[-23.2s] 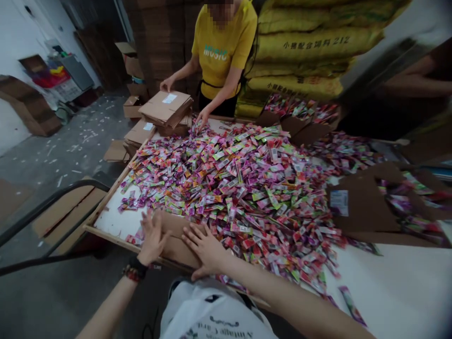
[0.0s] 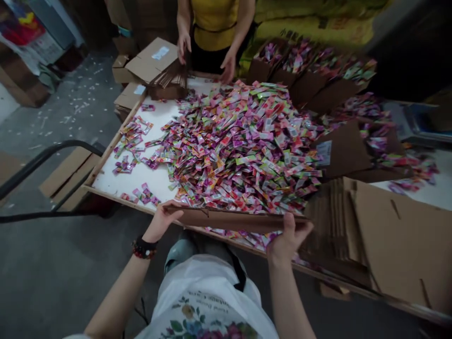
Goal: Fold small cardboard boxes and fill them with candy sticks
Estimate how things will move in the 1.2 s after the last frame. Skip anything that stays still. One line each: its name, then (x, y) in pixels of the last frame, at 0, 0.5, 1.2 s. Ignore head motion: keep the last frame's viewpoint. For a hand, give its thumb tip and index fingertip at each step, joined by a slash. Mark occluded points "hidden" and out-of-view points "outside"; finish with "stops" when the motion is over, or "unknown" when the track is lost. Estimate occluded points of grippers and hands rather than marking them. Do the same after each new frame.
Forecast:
small brown cardboard box: (237, 219) (129, 191) (117, 172)
left hand: (184, 211)/(181, 210) (104, 186)/(108, 182) (103, 152)/(109, 153)
right hand: (288, 214)/(295, 213) (152, 204)/(165, 180) (125, 185)/(131, 170)

